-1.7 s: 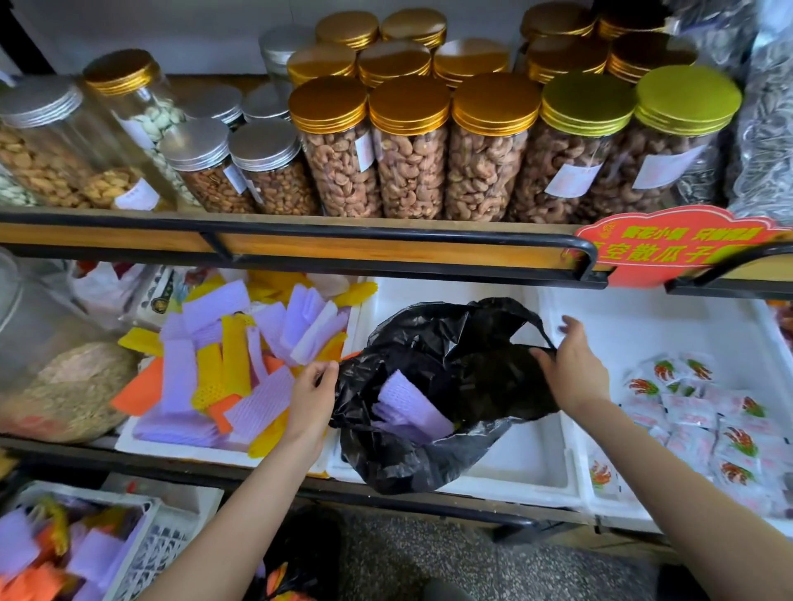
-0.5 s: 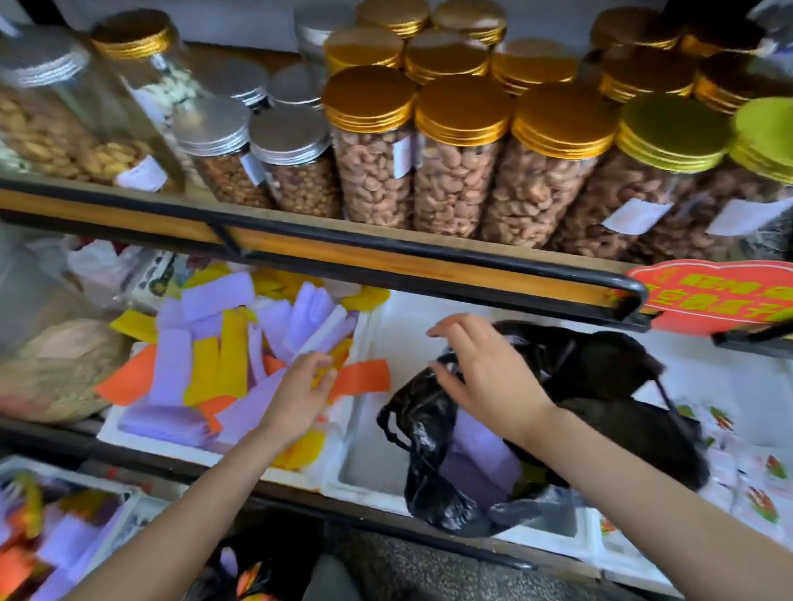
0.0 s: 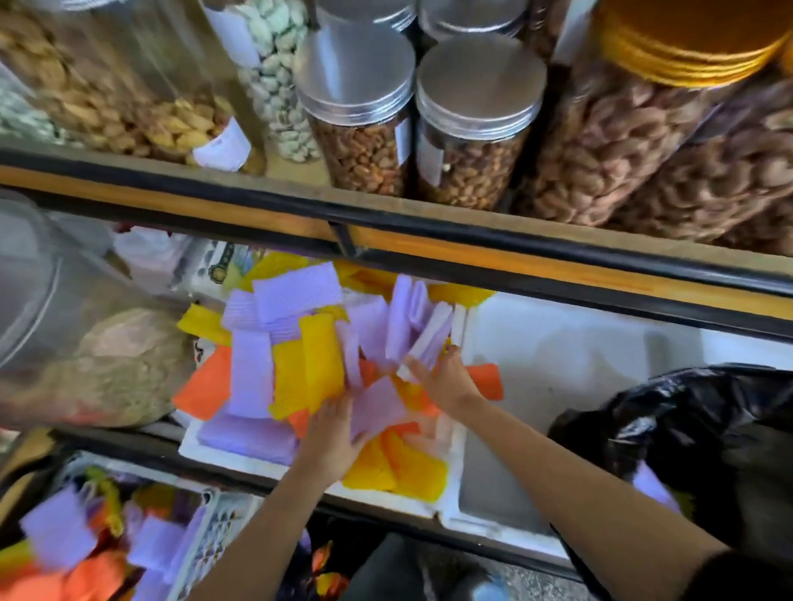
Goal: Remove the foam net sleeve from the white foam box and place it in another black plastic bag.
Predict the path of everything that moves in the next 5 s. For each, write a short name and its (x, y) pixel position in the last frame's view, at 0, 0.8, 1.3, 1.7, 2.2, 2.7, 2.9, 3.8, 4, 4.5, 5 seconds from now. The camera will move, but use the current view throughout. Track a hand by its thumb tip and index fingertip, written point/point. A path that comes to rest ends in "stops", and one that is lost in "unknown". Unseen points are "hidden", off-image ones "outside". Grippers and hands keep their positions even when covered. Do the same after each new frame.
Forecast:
black plastic bag: (694, 446) (694, 446) (694, 446) (694, 446) (694, 446) (694, 446) (694, 446) (694, 446) (694, 446) (694, 446) (710, 485)
bunch of purple and white foam sleeves: (425, 337) (442, 368) (500, 388) (508, 408) (505, 414) outside outside (756, 558) stops
bunch of yellow foam sleeves: (396, 467) (396, 467) (396, 467) (404, 438) (385, 441) (583, 397) outside outside outside outside (722, 473)
left hand: (367, 463)/(352, 415) (398, 390)/(386, 380) (443, 456)/(430, 407) (402, 450)/(393, 444) (393, 436)/(374, 414) (601, 410)/(539, 355) (788, 456)/(726, 395) outside outside (716, 483)/(645, 411) (663, 437)/(681, 444)
right hand: (405, 359)/(442, 344) (448, 404)/(474, 366) (487, 392)/(522, 383) (496, 412)/(529, 404) (493, 421)/(526, 404) (783, 453)/(791, 400) outside outside outside outside (726, 458)/(700, 420)

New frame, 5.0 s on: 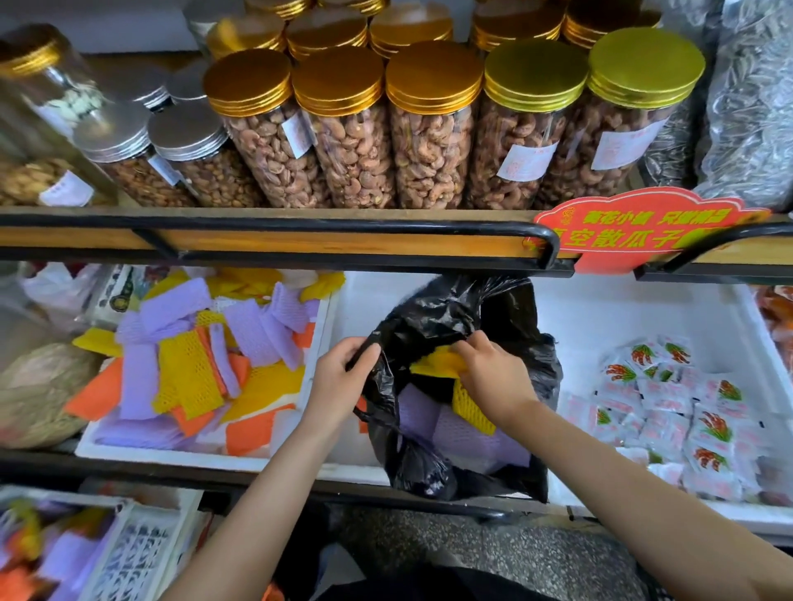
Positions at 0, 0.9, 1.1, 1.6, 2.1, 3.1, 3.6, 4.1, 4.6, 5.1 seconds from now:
bunch of yellow foam sleeves: (452, 375) (489, 390) (489, 390) (489, 390) (489, 390) (489, 390) (489, 390) (489, 390) (489, 390) hidden
bunch of yellow and purple foam sleeves: (192, 373) (192, 373) (192, 373) (201, 385) (223, 346) (405, 411) (399, 419) (329, 401) (602, 381) (465, 395)
orange foam sleeve: (362, 411) (362, 411) (362, 411) (362, 411) (362, 411) (370, 402) (355, 404) (253, 383) (297, 438) (326, 441)
left hand: (375, 345)/(383, 346) (167, 392)/(160, 380) (185, 374)/(167, 369) (195, 366)/(177, 359) (201, 333)/(206, 321) (371, 392)/(385, 360) (356, 379)/(358, 378) (266, 378)/(278, 361) (257, 436)/(273, 409) (267, 442)/(276, 406)
right hand: (465, 367)/(452, 345) (258, 343)/(273, 314) (259, 344)/(299, 309) (249, 336)/(264, 314) (197, 353)/(226, 328) (364, 398)/(408, 382) (354, 409)/(398, 395) (255, 434)/(305, 381) (519, 440)/(564, 425) (450, 431)/(488, 388)

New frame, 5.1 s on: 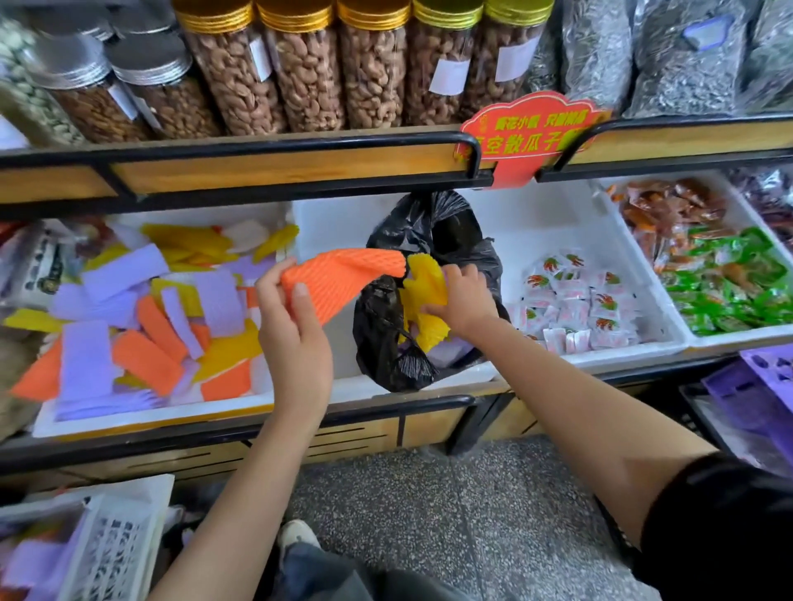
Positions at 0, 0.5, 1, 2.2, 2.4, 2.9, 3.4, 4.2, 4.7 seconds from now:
black plastic bag: (424, 291) (424, 291) (427, 298) (423, 309) stops
bunch of yellow and purple foam sleeves: (425, 301) (414, 343) (414, 343) (414, 343) hidden hidden hidden hidden hidden
orange foam sleeve: (339, 275) (434, 281) (438, 294) (395, 301) (388, 302) stops
bunch of orange, purple and yellow foam sleeves: hidden hidden hidden (198, 298) (198, 298) (202, 313) (183, 317) (203, 290) (226, 312)
orange foam sleeve: (147, 362) (147, 362) (147, 362) (147, 362) (147, 362) (136, 348) (116, 329) (116, 329) (155, 353)
left hand: (291, 284)/(291, 262) (403, 264)/(412, 248) (376, 291)/(369, 298) (268, 263)/(276, 267) (183, 316)/(183, 317) (167, 342)/(145, 352) (162, 321)/(141, 326) (155, 291)/(186, 293) (178, 371)/(152, 372)
right hand: (421, 309)/(445, 274) (438, 286)/(439, 244) (435, 277)/(445, 268) (282, 230)/(289, 227) (219, 265)/(218, 247) (204, 312)/(228, 299) (193, 314)/(211, 311) (192, 318)/(218, 291) (222, 330)/(244, 303)

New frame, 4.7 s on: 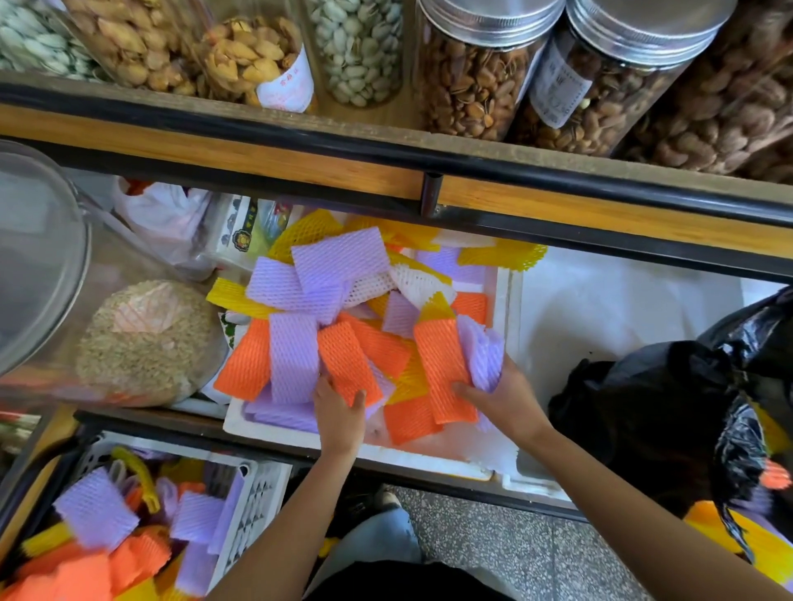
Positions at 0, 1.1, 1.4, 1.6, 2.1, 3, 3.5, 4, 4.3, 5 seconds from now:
black plastic bag: (682, 415) (682, 415) (682, 415) (682, 415) (628, 380) (639, 379) (636, 371) (658, 389) (653, 380) (662, 401)
bunch of orange, purple and yellow foam sleeves: (456, 357) outside outside outside (729, 397) (775, 411) (724, 355) stops
orange foam sleeve: (348, 364) outside outside outside (778, 506) outside outside outside hidden hidden
purple foam sleeve: (769, 567) (769, 567) (769, 567) (769, 567) (769, 567) (769, 567) outside outside (736, 369) (675, 402)
left hand: (368, 391)/(334, 377) (785, 517)/(777, 444) outside outside outside/(749, 373) outside (681, 413)/(586, 375) (691, 381)/(705, 394) (667, 361)/(669, 376) (434, 389)/(432, 373)
right hand: (454, 387)/(477, 348) outside outside outside outside outside outside/(792, 466) outside (696, 419)/(687, 399) (539, 404)/(524, 379)

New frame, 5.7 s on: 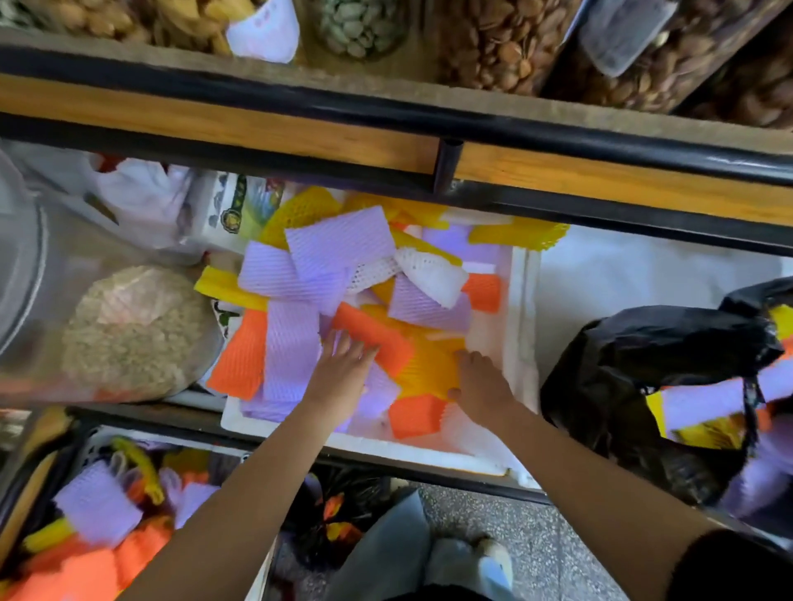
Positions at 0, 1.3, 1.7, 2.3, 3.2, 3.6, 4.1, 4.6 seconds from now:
yellow foam sleeve: (421, 366) (367, 397) (403, 440) (416, 429) hidden hidden hidden hidden
white foam sleeve: (468, 431) (460, 412) (411, 394) (404, 368) (416, 341) (410, 344) (435, 344) (538, 339)
purple foam sleeve: (292, 349) (292, 349) (292, 349) (290, 344) (389, 359) (384, 367) (411, 365) (507, 328)
orange and white foam sleeves: (240, 356) (240, 356) (240, 356) (240, 356) (240, 356) (260, 347) (325, 370) (457, 367)
left hand: (348, 432)/(358, 377) (375, 388)/(360, 377) (378, 383)/(388, 372) (298, 369)/(265, 343) (365, 404)/(372, 370) (252, 361)/(205, 340) (332, 385)/(311, 379) (468, 398)/(466, 365)
right hand: (445, 385)/(457, 349) (473, 400)/(466, 369) (417, 389)/(417, 381) (396, 371)/(413, 363) (386, 368)/(415, 344) (383, 372)/(411, 347) (408, 371)/(442, 353) (469, 387)/(504, 352)

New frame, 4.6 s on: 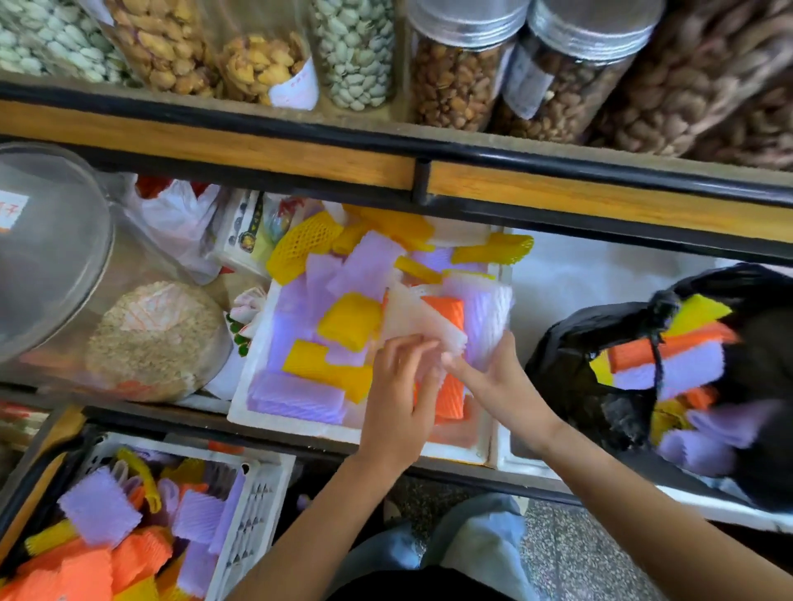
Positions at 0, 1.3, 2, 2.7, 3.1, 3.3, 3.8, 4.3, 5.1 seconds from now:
black plastic bag: (669, 384) (692, 389) (672, 392) (623, 371) stops
white foam sleeve: (496, 316) outside hidden hidden hidden hidden hidden hidden hidden
purple foam sleeve: (473, 312) outside (626, 358) (654, 361) (654, 361) (654, 361) (654, 361) (654, 361) hidden
orange and white foam sleeves: (431, 337) (734, 405) (607, 386) (641, 419) (641, 419) (641, 419) (641, 419) (641, 419) hidden
long yellow foam sleeve: (349, 321) (349, 321) (349, 321) (349, 321) (309, 342) (310, 332) (344, 322) (342, 317) (312, 315)
purple foam sleeve: (442, 339) (442, 339) (442, 339) (442, 339) (421, 355) (420, 354) (391, 349) (349, 372) (325, 376)
white foam sleeve: (430, 301) (430, 301) (430, 301) (430, 301) (430, 301) (430, 301) (430, 301) (432, 303) (427, 384)
left hand: (439, 357)/(440, 340) (645, 328)/(650, 319) (594, 302)/(592, 306) (352, 375)/(348, 353) (309, 383)/(297, 355) (293, 364)/(291, 352) (331, 346)/(332, 348) (346, 370)/(343, 369) (322, 372)/(321, 375)
right hand: (440, 350)/(471, 332) (760, 401)/outside (626, 385)/(608, 369) (433, 380)/(431, 344) (434, 369)/(423, 333) (434, 353)/(423, 328) (389, 331)/(404, 322) (396, 325)/(406, 300) (420, 379)/(413, 343)

